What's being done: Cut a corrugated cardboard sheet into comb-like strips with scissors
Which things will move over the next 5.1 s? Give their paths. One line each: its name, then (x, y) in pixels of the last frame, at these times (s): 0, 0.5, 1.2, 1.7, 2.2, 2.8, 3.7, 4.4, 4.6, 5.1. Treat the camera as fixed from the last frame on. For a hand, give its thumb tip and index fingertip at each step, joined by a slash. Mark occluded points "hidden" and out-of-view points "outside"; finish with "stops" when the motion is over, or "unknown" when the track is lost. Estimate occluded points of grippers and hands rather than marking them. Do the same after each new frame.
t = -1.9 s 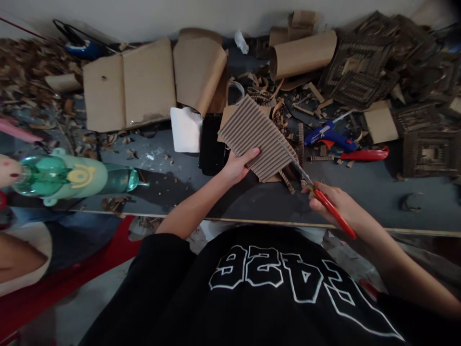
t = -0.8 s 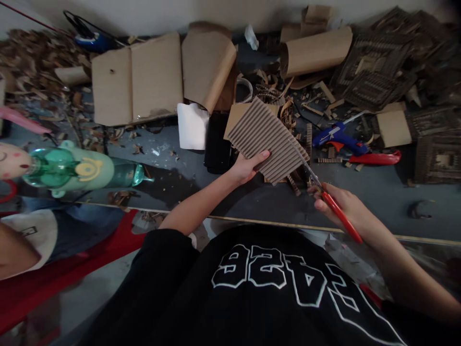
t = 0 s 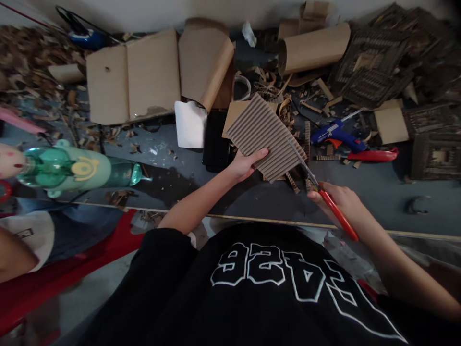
corrugated cardboard sheet: (265, 136) (263, 135) (263, 136) (264, 138) (263, 137) (267, 141) (274, 153) (277, 160) (275, 157) (275, 163)
right hand: (306, 190)/(319, 201) (308, 198)/(308, 195) (312, 201)/(305, 194) (307, 193)/(315, 200) (302, 191)/(318, 202) (301, 190)/(320, 202) (306, 193)/(319, 199) (297, 186)/(314, 199) (297, 185)/(316, 200) (298, 189)/(316, 193)

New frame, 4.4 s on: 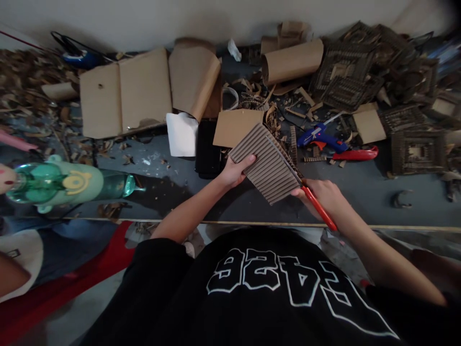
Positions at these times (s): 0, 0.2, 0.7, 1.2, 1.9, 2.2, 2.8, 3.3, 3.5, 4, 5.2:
corrugated cardboard sheet: (266, 162) (264, 160) (265, 166) (266, 163) (266, 167) (269, 169) (271, 171) (272, 173) (273, 174) (275, 182) (279, 186)
left hand: (255, 156)/(251, 148) (254, 155)/(251, 148) (255, 156)/(252, 151) (257, 155)/(253, 149) (249, 146)/(252, 145) (253, 150)/(254, 151) (254, 151)/(254, 155) (254, 152)/(255, 156) (255, 154)/(255, 157) (256, 160)/(259, 162) (261, 163)/(259, 167)
right hand: (286, 187)/(305, 198) (286, 185)/(306, 199) (286, 190)/(305, 193) (285, 181)/(309, 193) (288, 196)/(306, 198) (285, 192)/(308, 196) (299, 198)/(303, 196) (297, 197)/(300, 195) (300, 196)/(307, 194) (303, 204)/(305, 198) (304, 198)/(315, 200)

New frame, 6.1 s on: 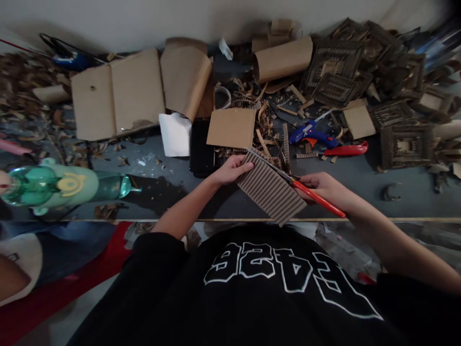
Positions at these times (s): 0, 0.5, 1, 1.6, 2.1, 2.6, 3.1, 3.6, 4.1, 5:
corrugated cardboard sheet: (271, 187) (265, 187) (265, 183) (255, 150) (230, 137) (233, 140) (235, 139) (235, 140) (235, 144) (234, 140)
red and yellow handled scissors: (293, 182) (288, 184) (300, 168) (304, 161) (303, 179) (298, 179) (294, 179) (293, 178) (293, 179) (289, 178)
left hand: (253, 165)/(252, 170) (253, 162)/(251, 167) (252, 160)/(255, 162) (250, 177)/(256, 162) (243, 152)/(234, 133) (246, 153)/(239, 139) (247, 154)/(240, 142) (249, 156)/(243, 147) (250, 162)/(246, 145) (248, 159)/(245, 141)
right hand: (287, 193)/(296, 196) (286, 192)/(297, 200) (289, 179)/(300, 191) (277, 176)/(290, 180) (305, 198)/(299, 192) unknown

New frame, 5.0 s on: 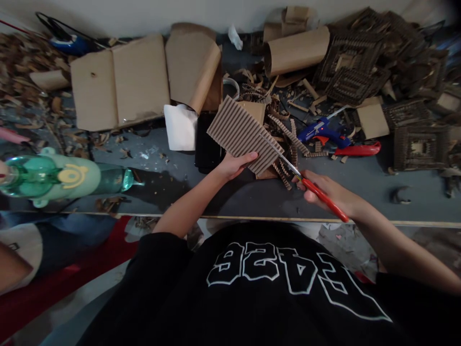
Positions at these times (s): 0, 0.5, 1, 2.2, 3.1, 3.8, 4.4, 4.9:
corrugated cardboard sheet: (243, 136) (244, 137) (249, 144) (263, 154) (272, 173) (264, 166) (266, 154) (241, 129)
red and yellow handled scissors: (301, 177) (302, 178) (300, 181) (303, 179) (297, 179) (296, 167) (302, 168) (311, 178)
left hand: (258, 155)/(254, 137) (259, 158)/(255, 137) (261, 167)/(260, 154) (256, 155)/(252, 138) (265, 170)/(263, 161) (263, 159)/(259, 149) (271, 179)/(271, 166) (255, 146)/(247, 143)
right hand: (302, 194)/(299, 190) (289, 184)/(308, 191) (284, 189)/(306, 192) (283, 183)/(311, 190) (280, 188)/(302, 185) (279, 173)/(300, 185) (278, 179)/(295, 186) (306, 190)/(310, 195)

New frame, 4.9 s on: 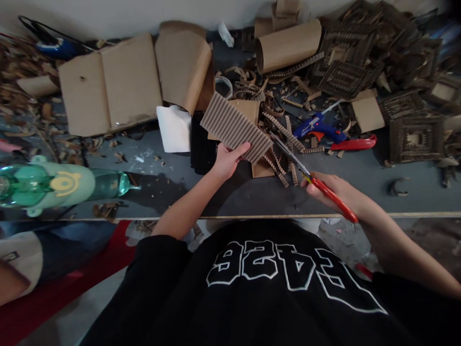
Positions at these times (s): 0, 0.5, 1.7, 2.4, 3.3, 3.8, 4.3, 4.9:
corrugated cardboard sheet: (236, 128) (239, 130) (245, 144) (253, 154) (258, 162) (263, 156) (268, 167) (271, 174)
red and yellow handled scissors: (308, 174) (299, 177) (296, 181) (295, 183) (292, 182) hidden hidden (307, 189)
left hand: (250, 144)/(242, 142) (254, 148)/(246, 144) (259, 165)/(254, 151) (250, 150)/(241, 132) (256, 159)/(250, 150) (245, 143)/(241, 145) (248, 156)/(248, 156) (250, 165)/(253, 165)
right hand: (302, 187)/(308, 191) (287, 190)/(297, 190) (279, 186)/(301, 187) (282, 194)/(302, 194) (270, 193)/(293, 190) unknown

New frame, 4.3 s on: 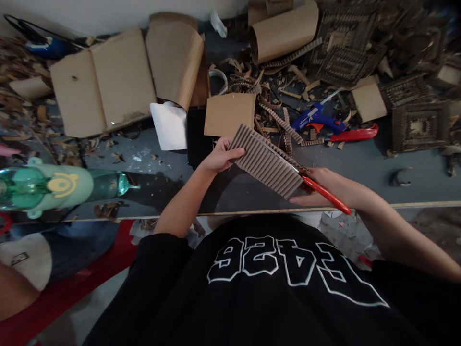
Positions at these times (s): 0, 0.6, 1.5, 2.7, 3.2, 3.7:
corrugated cardboard sheet: (266, 161) (269, 168) (273, 169) (277, 179) (276, 183) hidden
red and yellow handled scissors: hidden (306, 182) (303, 173) (298, 177) (291, 168) (318, 153)
left hand: (245, 151)/(245, 151) (248, 160)/(251, 160) (255, 152)/(253, 159) (259, 167)/(255, 175) (260, 164)/(259, 169) unknown

